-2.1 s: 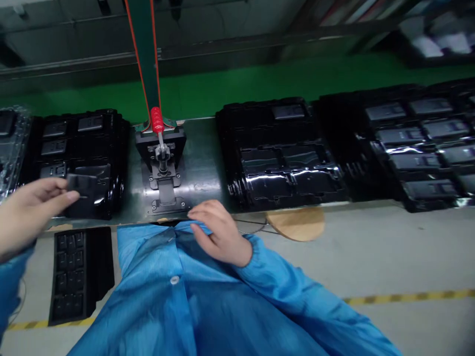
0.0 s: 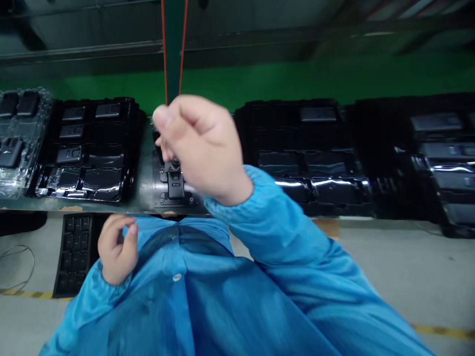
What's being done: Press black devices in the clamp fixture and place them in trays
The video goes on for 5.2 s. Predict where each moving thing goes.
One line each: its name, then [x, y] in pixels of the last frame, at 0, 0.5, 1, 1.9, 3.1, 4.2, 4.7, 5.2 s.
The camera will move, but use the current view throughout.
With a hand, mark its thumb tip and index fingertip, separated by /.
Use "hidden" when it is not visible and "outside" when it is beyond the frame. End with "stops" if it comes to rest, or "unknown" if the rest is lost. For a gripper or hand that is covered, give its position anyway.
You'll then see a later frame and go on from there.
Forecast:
small black device: [175, 185] hidden hidden [177, 186] [213, 212] [267, 113] [271, 117] [271, 117]
right hand: [160, 108]/[173, 144] [160, 201]/[154, 196] unknown

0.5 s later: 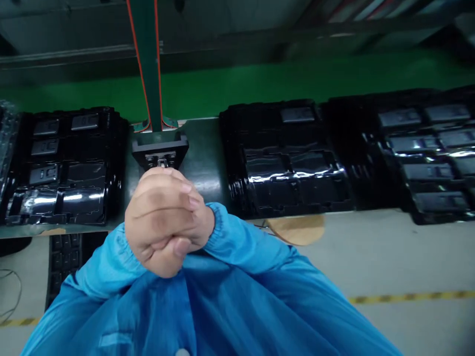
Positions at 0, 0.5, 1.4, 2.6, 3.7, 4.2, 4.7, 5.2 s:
small black device: hidden hidden [166, 198] [202, 226] [249, 118] [253, 121] stops

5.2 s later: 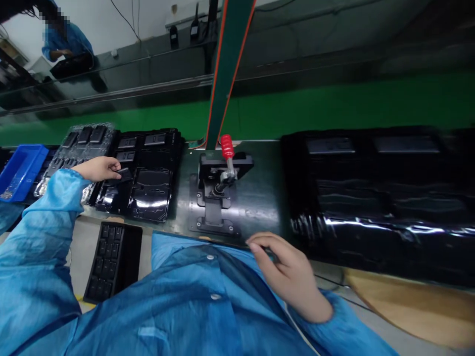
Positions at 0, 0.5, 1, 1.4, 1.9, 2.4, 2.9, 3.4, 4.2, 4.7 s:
small black device: [123, 175] [183, 231] [216, 219] stops
left hand: [121, 177]/[116, 172] [186, 226]/[176, 220] [222, 214]/[212, 217] [219, 214]/[207, 215] [211, 217]/[203, 220] [212, 215]/[201, 223] [175, 249]/[175, 253] [147, 273]/[146, 268] [136, 302]/[137, 297] [134, 304]/[136, 299]
right hand: [251, 243]/[249, 248] [206, 267]/[202, 247] [220, 236]/[221, 214] [219, 235]/[215, 216] [219, 236]/[214, 219] [219, 235]/[215, 217] [241, 275]/[237, 273] [217, 268]/[218, 272] [208, 273]/[209, 276] [202, 271]/[206, 274]

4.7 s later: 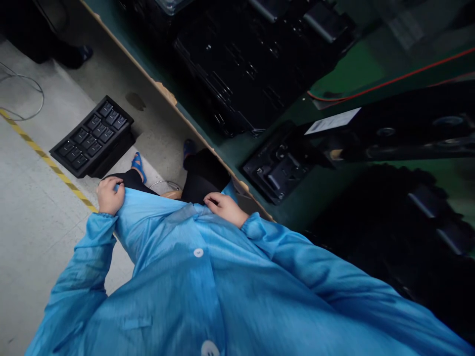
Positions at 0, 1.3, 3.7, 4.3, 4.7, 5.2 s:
left hand: [122, 184]/[123, 182] [114, 185]/[117, 185] [98, 214]/[99, 209] [101, 159]/[101, 163] [220, 186]/[216, 189] [284, 165]/[280, 161]
right hand: [206, 201]/[205, 205] [196, 196]/[196, 200] unknown

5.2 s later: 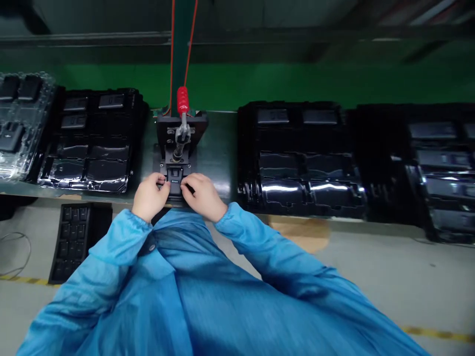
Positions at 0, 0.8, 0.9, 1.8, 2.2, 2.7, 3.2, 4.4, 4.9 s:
small black device: [174, 181] [174, 182] [173, 183] [172, 221] [173, 223] [175, 220] [177, 215] [179, 203] [178, 202]
tiny metal pin: hidden hidden hidden [168, 208] [170, 208] [173, 205] [174, 201] [177, 190] hidden
left hand: [168, 184]/[166, 182] [175, 181]/[167, 183] [173, 183]/[166, 185] [170, 219]/[168, 217] [171, 219]/[170, 217] [171, 217]/[171, 214] [174, 212]/[172, 210] [177, 199]/[176, 197] [177, 199]/[174, 196]
right hand: [183, 186]/[181, 188] [183, 185]/[180, 186] [184, 183]/[180, 185] [174, 203]/[172, 205] [174, 206]/[174, 206] [179, 202]/[178, 204] [183, 197]/[183, 200] [186, 184]/[184, 188] [180, 185]/[185, 188]

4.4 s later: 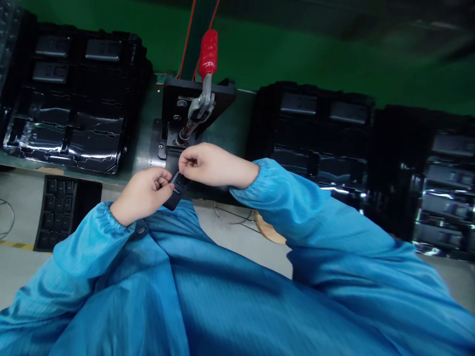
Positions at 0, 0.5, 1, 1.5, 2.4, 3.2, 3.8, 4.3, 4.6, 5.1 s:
small black device: [175, 191] [174, 189] [178, 192] [174, 176] [174, 165] hidden hidden hidden [176, 164] [173, 163]
red-handled clamp lever: [209, 53] [209, 53] [209, 53] [209, 53] [209, 53] hidden hidden hidden [224, 27] [211, 45]
left hand: [175, 188]/[173, 184] [174, 187]/[170, 182] [178, 190]/[174, 185] [173, 173]/[167, 172] [169, 166]/[162, 169] [155, 194]/[158, 167] unknown
right hand: [186, 171]/[184, 174] [180, 171]/[185, 175] [180, 172]/[184, 178] [177, 194]/[176, 179] [193, 171]/[190, 155] [171, 188]/[178, 187] [185, 175]/[178, 186] [153, 202]/[159, 186] outside/[212, 32] [231, 142]/[225, 150]

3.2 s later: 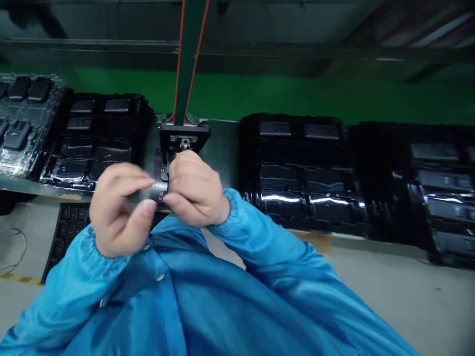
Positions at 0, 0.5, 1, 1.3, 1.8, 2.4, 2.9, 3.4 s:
small black device: hidden hidden hidden [177, 185] [175, 184] [175, 217] [184, 230] [271, 220]
right hand: [166, 196]/[173, 198] [179, 190]/[175, 199] [157, 212]/[161, 201] [180, 85]/[187, 104] [217, 165]/[214, 171] [184, 210]/[185, 205] [194, 218]/[195, 214] [284, 213]/[281, 208]

